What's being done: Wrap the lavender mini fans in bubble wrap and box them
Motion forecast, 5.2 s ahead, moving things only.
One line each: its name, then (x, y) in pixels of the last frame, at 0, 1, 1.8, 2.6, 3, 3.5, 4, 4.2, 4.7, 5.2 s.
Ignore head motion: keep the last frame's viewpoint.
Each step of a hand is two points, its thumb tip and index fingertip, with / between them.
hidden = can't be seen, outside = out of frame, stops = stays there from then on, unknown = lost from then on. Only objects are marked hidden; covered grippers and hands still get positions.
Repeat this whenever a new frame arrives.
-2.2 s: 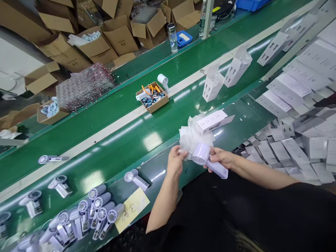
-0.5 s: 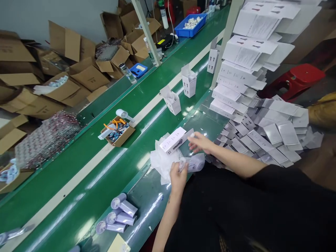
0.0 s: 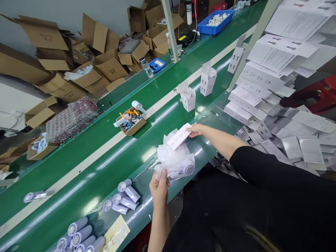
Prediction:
lavender mini fan: (180, 169) (212, 126) (213, 131) (205, 130) (213, 132) (211, 125) (202, 130) (202, 130) hidden hidden
bubble wrap bag: (176, 169) (211, 125) (212, 131) (204, 129) (213, 132) (212, 125) (203, 131) (203, 130) hidden hidden
white product box: (180, 137) (211, 131) (203, 133) (206, 135) (207, 136) (206, 132) (202, 128) (204, 127) (175, 106) (165, 112)
left hand: (165, 171)/(165, 174) (210, 128)/(212, 127) (204, 136)/(210, 133) (193, 135)/(200, 133) (210, 129)/(211, 127) (208, 131)/(208, 122) (203, 140)/(200, 136) (205, 139)/(201, 134) (142, 179)/(143, 180) (137, 189)/(136, 196)
right hand: (183, 129)/(186, 128) (207, 142)/(204, 131) (207, 139)/(204, 126) unknown

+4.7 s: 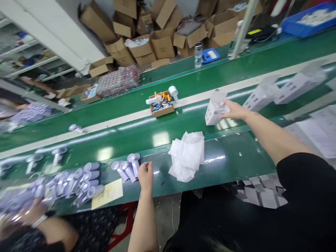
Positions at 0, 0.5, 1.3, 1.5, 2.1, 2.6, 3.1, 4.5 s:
lavender mini fan: (135, 164) (136, 162) (208, 187) (190, 185) (170, 178) (168, 184) (172, 189) (219, 230)
bubble wrap bag: hidden (177, 169) (174, 166) (170, 174) (161, 168) (158, 172) (163, 174) (221, 200)
white product box: (215, 110) (206, 114) stops
left hand: (151, 162)/(151, 163) (143, 167)/(140, 171) (173, 173)/(174, 173) (165, 167)/(167, 167) (165, 182)/(165, 172) (160, 182)/(162, 177) (163, 181)/(163, 178) (219, 224)/(221, 223)
right hand: (220, 118)/(221, 107) (204, 130)/(209, 131) (208, 180)/(204, 176) (190, 179)/(187, 176) (173, 170)/(167, 172) (172, 173)/(166, 177) (177, 177)/(171, 181) (221, 208)/(223, 209)

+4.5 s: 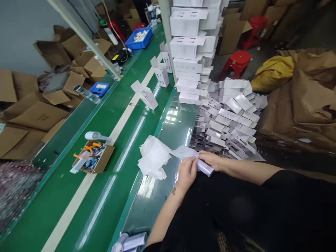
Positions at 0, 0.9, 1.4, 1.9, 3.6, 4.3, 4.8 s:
lavender mini fan: (204, 167) (202, 127) (190, 127) (176, 128) (169, 120) hidden hidden
lavender mini fan: hidden hidden hidden hidden (134, 201) (129, 226) (142, 190)
bubble wrap bag: (184, 153) (204, 121) (190, 122) (173, 123) (168, 118) hidden hidden
white product box: hidden hidden hidden (207, 120) (169, 132) (148, 111) (147, 102)
left hand: (197, 163)/(198, 162) (205, 128)/(200, 124) unknown
right hand: (194, 157)/(196, 156) (205, 118)/(206, 120) unknown

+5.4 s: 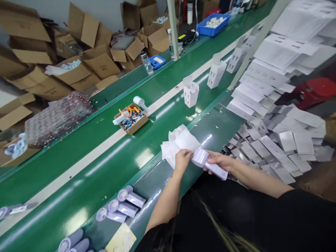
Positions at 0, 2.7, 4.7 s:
lavender mini fan: (209, 164) (235, 131) hidden
lavender mini fan: (132, 197) hidden (143, 188)
bubble wrap bag: (186, 142) (225, 132) hidden
white product box: hidden (232, 123) (184, 98)
left hand: (190, 153)/(192, 154) (213, 128)/(210, 130) (147, 188)/(152, 189)
right hand: (209, 161)/(201, 154) (248, 126)/(247, 130) (185, 118)/(184, 116)

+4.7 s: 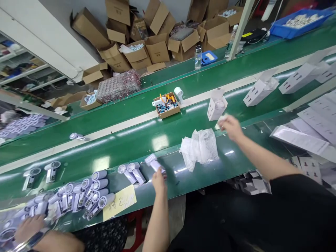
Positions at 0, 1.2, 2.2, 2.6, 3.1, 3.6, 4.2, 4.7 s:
lavender mini fan: (156, 165) (236, 178) (266, 173) (274, 170) (268, 176) (279, 184) (278, 174) (286, 160)
bubble wrap bag: (207, 145) (221, 151) (234, 174) (242, 155) (254, 158) (256, 158) (271, 159) (299, 177)
left hand: (160, 167)/(163, 170) (220, 157)/(220, 158) (252, 182)/(251, 184) (253, 172)/(251, 172) (256, 161)/(254, 164) (269, 170)/(260, 171) (287, 166)/(273, 166) (294, 177)/(275, 139)
right hand: (219, 122)/(218, 119) (233, 172)/(231, 171) (271, 183)/(270, 176) (264, 168)/(262, 165) (261, 181)/(263, 168) (271, 182)/(274, 173) (278, 172)/(275, 170) (301, 169)/(291, 166)

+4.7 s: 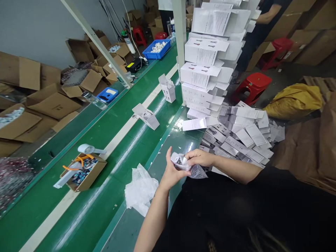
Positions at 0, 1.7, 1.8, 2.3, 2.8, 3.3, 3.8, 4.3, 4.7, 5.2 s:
lavender mini fan: (181, 162) (161, 167) (159, 170) (160, 169) (160, 169) (160, 169) hidden hidden hidden hidden
lavender mini fan: hidden outside outside outside outside outside outside outside (124, 209) (159, 198)
bubble wrap bag: (192, 169) (157, 166) (155, 170) (160, 170) (159, 169) (159, 168) hidden hidden hidden hidden
white product box: (195, 124) (172, 159) (171, 162) (167, 160) (167, 162) (169, 164) (164, 155) (129, 145) (131, 140) (131, 140)
left hand: (191, 171)/(173, 147) (150, 158)/(146, 162) (145, 162)/(138, 164) (158, 169)/(159, 166) unknown
right hand: (186, 166)/(184, 165) (172, 177)/(163, 161) (173, 177)/(164, 163) (169, 169)/(164, 161) (171, 173)/(161, 160) (170, 175)/(164, 160) (165, 169)/(160, 153) (128, 152)/(118, 145) (124, 193)/(129, 191) (155, 201)/(154, 183)

